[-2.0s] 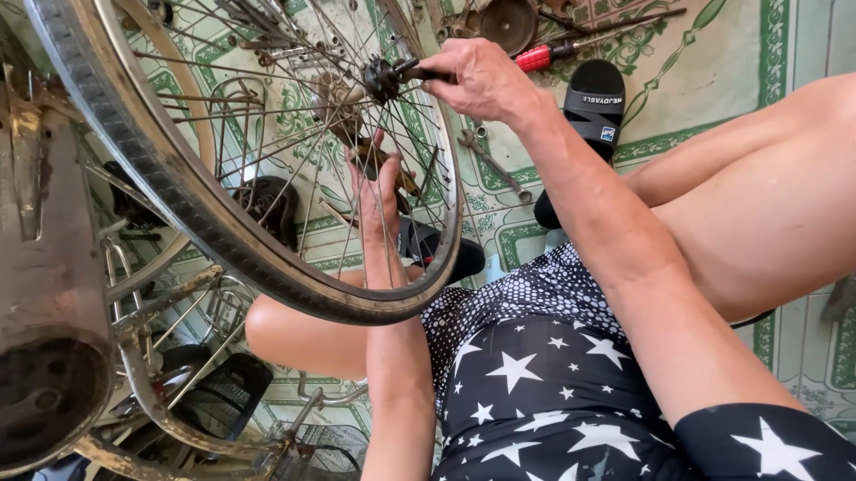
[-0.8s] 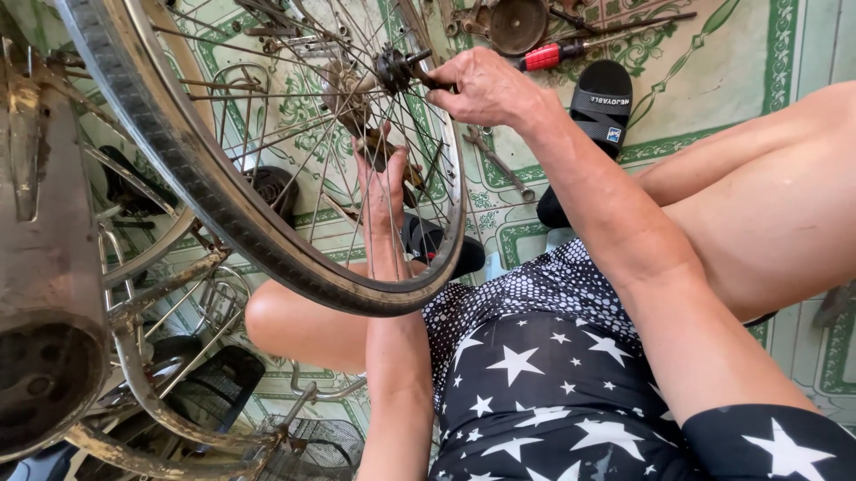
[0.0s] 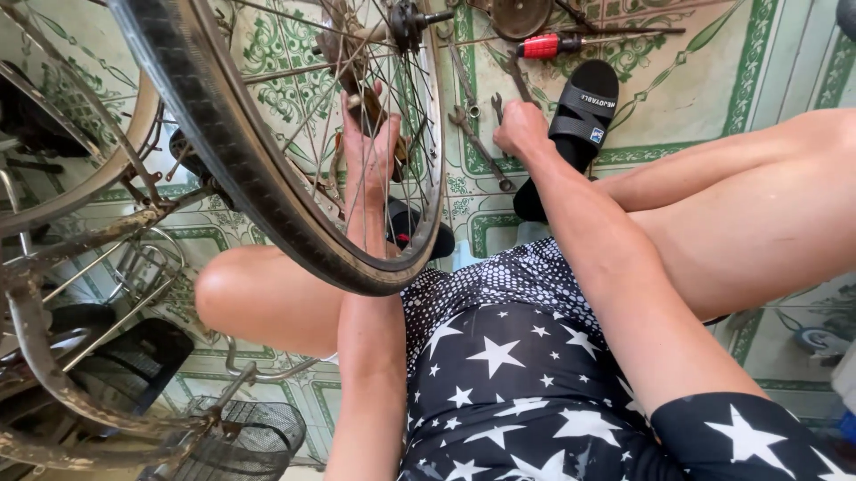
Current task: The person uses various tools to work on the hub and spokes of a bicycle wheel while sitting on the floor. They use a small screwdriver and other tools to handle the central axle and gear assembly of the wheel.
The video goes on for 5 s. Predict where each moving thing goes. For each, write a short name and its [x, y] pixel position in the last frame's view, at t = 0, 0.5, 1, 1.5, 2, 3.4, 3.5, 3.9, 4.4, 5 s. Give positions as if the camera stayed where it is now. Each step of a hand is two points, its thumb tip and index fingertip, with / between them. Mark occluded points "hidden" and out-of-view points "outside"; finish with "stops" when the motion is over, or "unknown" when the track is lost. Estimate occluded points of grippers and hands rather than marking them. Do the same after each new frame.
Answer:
pliers with black and yellow handles: [362, 102] [362, 102] [345, 101] [338, 105] [344, 102] [358, 97] stops
silver combination wrench: [463, 80] [463, 80] [472, 60] [455, 26] [444, 30] [434, 104] [436, 101] [420, 112] [475, 66] [415, 92]
left hand: [393, 117]/[357, 84] [389, 115]/[364, 81] [376, 119]/[350, 83] [368, 120]/[340, 87] [376, 115]/[350, 81] [391, 113]/[364, 78] [392, 114]/[365, 79] [393, 115]/[365, 82] [389, 119]/[374, 92] [382, 103]/[352, 90]
right hand: [506, 129]/[511, 124] [462, 83]/[475, 66] [460, 97]/[473, 72] [440, 43]/[439, 25] [423, 48]/[414, 30] [423, 56]/[422, 84] [424, 50]/[421, 78] [420, 63]/[420, 91] [462, 41]/[472, 63] [400, 114]/[411, 104]

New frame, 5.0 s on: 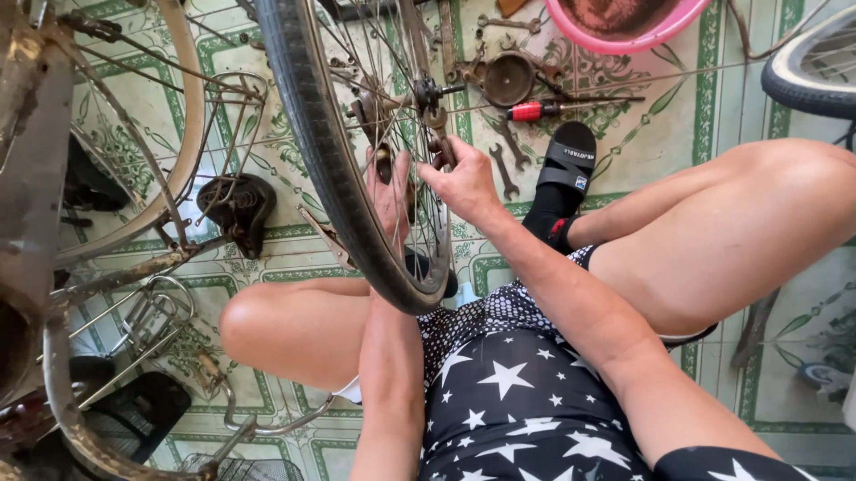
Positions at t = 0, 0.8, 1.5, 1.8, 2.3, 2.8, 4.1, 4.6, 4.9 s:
pliers with black and yellow handles: [383, 158] [385, 167] [385, 164] [387, 165] [383, 167] [385, 158] [404, 160] [398, 162] [394, 164]
silver combination wrench: [441, 144] [456, 141] [479, 74] [479, 77] [477, 72] [455, 105] [454, 123] [434, 132] [443, 144]
left hand: [404, 159]/[376, 149] [408, 172]/[391, 155] [406, 176]/[379, 160] [404, 172]/[384, 160] [417, 161]/[369, 161] [409, 156]/[378, 153] [427, 156]/[423, 154] [385, 177]/[399, 169] [416, 176]/[413, 167]
right hand: [422, 166]/[429, 158] [442, 143]/[445, 143] [454, 79]/[454, 93] [455, 77]/[454, 93] [454, 77]/[452, 89] [431, 104]/[436, 111] [439, 134]/[438, 125] [424, 145]/[424, 139] [425, 152]/[426, 151]

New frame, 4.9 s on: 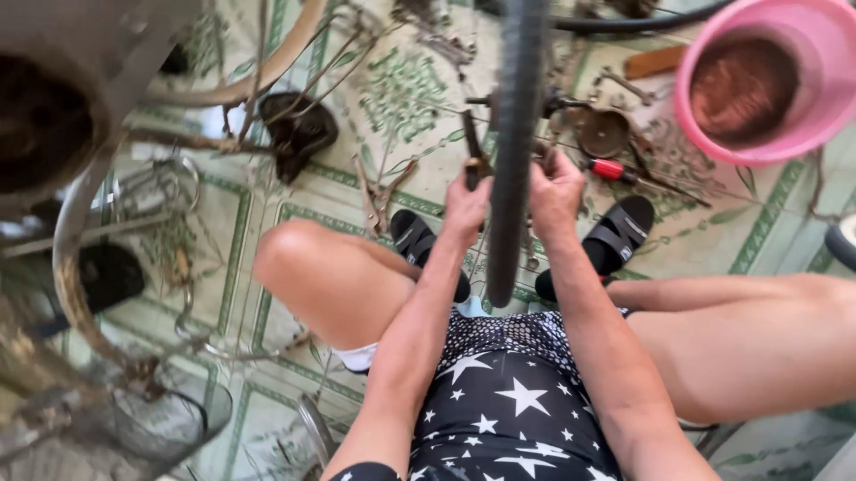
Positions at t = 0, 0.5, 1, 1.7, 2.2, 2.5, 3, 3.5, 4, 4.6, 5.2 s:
pliers with black and yellow handles: [475, 156] [498, 147] [492, 141] [485, 156] [480, 166] [487, 166] [491, 166] [495, 166] [499, 166] [485, 159] [486, 159]
silver combination wrench: [546, 158] [552, 153] [549, 155] [567, 155] [580, 148] [579, 143] [585, 141] [623, 103] [611, 70] [590, 81] [694, 113]
left hand: [491, 177]/[489, 167] [508, 159]/[496, 149] [502, 155]/[483, 137] [493, 164]/[480, 136] [492, 190]/[499, 165] [499, 187]/[502, 168] [511, 173]/[500, 177] [494, 152]/[508, 159] [514, 178]/[508, 157] [496, 187]/[492, 160] [487, 179]/[503, 160]
right hand: [525, 158]/[526, 157] [536, 147]/[540, 147] [538, 155]/[562, 144] [556, 166]/[559, 150] [577, 164]/[585, 138] [575, 164]/[584, 135] [576, 164]/[583, 129] [631, 87]/[596, 107] [606, 47]/[602, 69] [587, 70]/[600, 89] [686, 92]/[674, 83]

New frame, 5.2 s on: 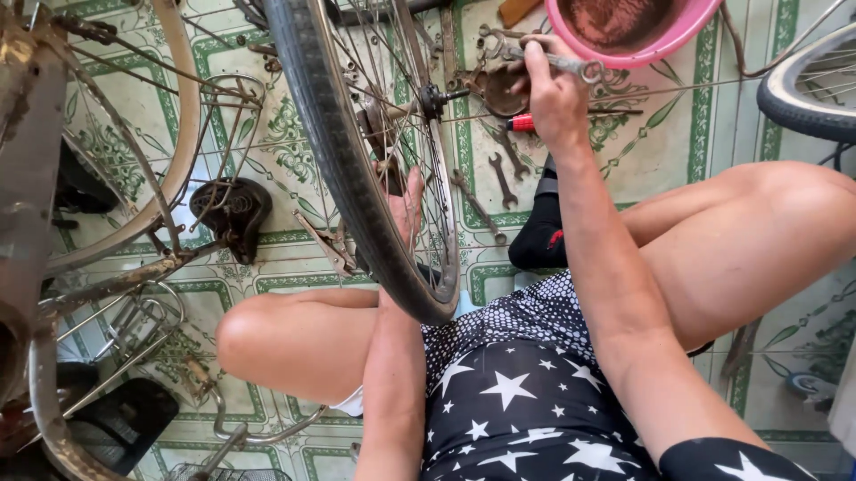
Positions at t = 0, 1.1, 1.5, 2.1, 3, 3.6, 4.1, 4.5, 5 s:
pliers with black and yellow handles: [391, 171] hidden hidden [394, 167] [395, 160] [356, 172] [388, 163] [395, 161] [405, 159]
silver combination wrench: [548, 60] [478, 135] [450, 52] [434, 37] [563, 38] [508, 107] [473, 152] [510, 65] [495, 90]
left hand: [401, 188]/[405, 166] [418, 180]/[408, 160] [416, 165]/[406, 160] [401, 186]/[406, 162] [415, 187]/[408, 162] [380, 175]/[354, 169] [410, 171]/[405, 164] [416, 170]/[410, 163] [422, 164]/[418, 159]
right hand: [530, 43]/[518, 38] [460, 126]/[458, 111] [440, 45]/[455, 52] [418, 19]/[441, 36] [534, 47]/[525, 65] [436, 170]/[448, 176] [450, 161]/[451, 161] [478, 80]/[474, 90] [494, 81]/[491, 76]

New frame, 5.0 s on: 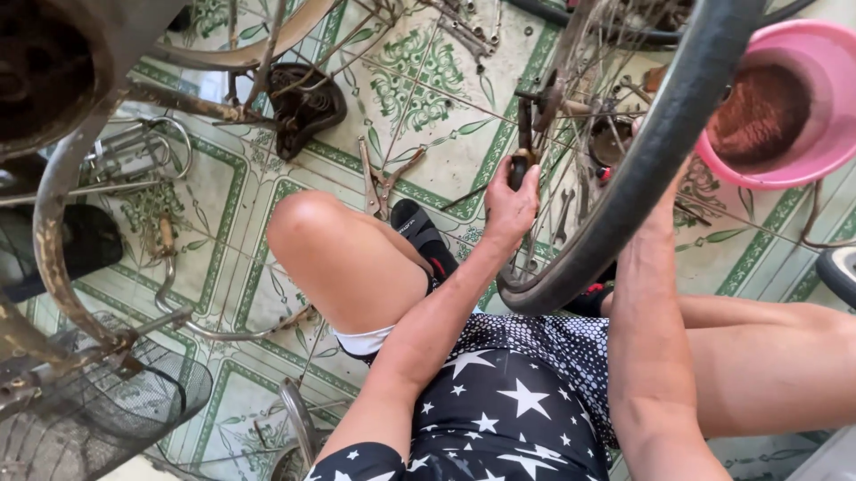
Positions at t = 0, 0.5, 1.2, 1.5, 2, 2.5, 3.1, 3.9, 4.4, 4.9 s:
pliers with black and yellow handles: [522, 155] [528, 152] [494, 156] [473, 156] [474, 179] [472, 171] hidden hidden hidden hidden
silver combination wrench: [647, 139] [622, 151] [580, 162] [602, 155] [598, 155] [594, 155] [583, 167] [709, 117] [652, 97] [628, 75]
left hand: [536, 168]/[532, 162] [539, 163]/[528, 159] [504, 172]/[496, 166] [487, 164]/[479, 166] [486, 187]/[462, 182] [480, 183]/[468, 185] [505, 105]/[519, 105] [517, 115]/[522, 95] [500, 113]/[509, 104] [501, 116]/[514, 104]
right hand: [647, 132]/[645, 126] [610, 152]/[611, 145] [561, 159]/[553, 159] [567, 156]/[560, 157] [571, 165]/[569, 169] [580, 153]/[585, 163] [558, 173]/[554, 172] [691, 100]/[670, 117] [650, 72]/[641, 104] [641, 30]/[636, 60]

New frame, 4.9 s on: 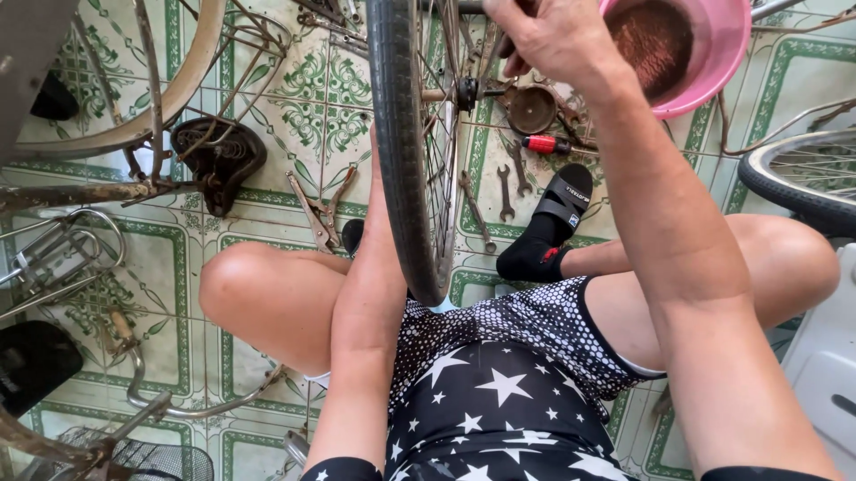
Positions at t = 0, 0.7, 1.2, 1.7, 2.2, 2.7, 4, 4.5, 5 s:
silver combination wrench: [498, 40] [507, 35] [503, 62] [499, 102] [548, 118] [577, 105] [479, 131] [472, 130] [471, 128]
left hand: [400, 113]/[410, 98] [405, 118]/[409, 119] [394, 92]/[409, 96] [390, 92]/[406, 94] [383, 94]/[401, 93] [378, 99]/[392, 83] [366, 98]/[376, 82] [371, 99]/[378, 82] [372, 95]/[387, 82]
right hand: outside/[501, 23] outside/[515, 14] [507, 37]/[509, 58] [504, 91]/[496, 104] [571, 106]/[560, 112] [577, 98]/[567, 92] [479, 143]/[477, 151] [471, 142]/[469, 142] [469, 139]/[474, 145]

